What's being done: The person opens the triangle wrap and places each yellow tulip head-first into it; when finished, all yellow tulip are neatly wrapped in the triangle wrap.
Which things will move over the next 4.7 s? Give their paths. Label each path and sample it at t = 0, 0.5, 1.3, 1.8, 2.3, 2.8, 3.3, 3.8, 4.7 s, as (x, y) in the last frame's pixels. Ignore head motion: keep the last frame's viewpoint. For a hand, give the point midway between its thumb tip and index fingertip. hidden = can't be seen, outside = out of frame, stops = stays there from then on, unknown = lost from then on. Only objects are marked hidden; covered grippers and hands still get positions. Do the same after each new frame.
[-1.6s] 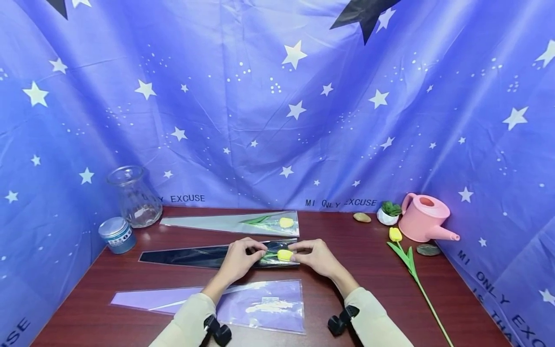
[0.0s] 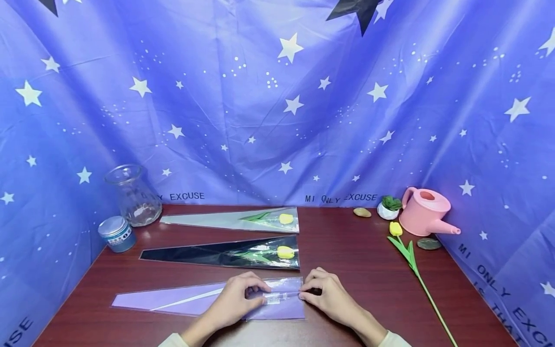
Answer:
yellow tulip with green stem: (418, 276) (418, 276) (418, 276) (418, 276) (418, 276) (418, 276) (418, 276) (410, 273) (370, 252)
right hand: (303, 297) (301, 293) (317, 273) (403, 264) (432, 285) (428, 288) (425, 288) (417, 280) (361, 261)

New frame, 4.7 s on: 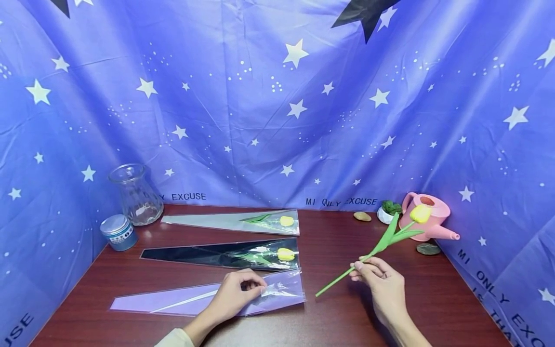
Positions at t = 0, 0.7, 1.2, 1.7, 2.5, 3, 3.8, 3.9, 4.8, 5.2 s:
yellow tulip with green stem: (371, 254) (348, 265) (331, 272) (328, 277) (320, 295) (317, 292) (317, 291) (317, 291) (314, 286) (309, 287)
right hand: (362, 264) (339, 270) (323, 277) (316, 283) (311, 287) (359, 269) (368, 280) (366, 281) (362, 289) (356, 288)

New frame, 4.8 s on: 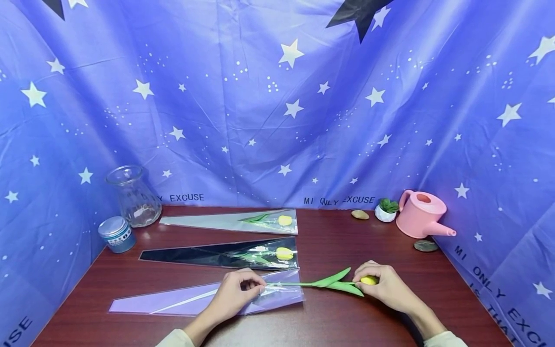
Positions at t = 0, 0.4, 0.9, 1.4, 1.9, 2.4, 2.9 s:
yellow tulip with green stem: (312, 284) (308, 286) (281, 292) (272, 294) (271, 294) (272, 294) (263, 295)
right hand: (360, 286) (355, 285) (323, 290) (308, 292) (324, 286) (326, 287) (315, 288)

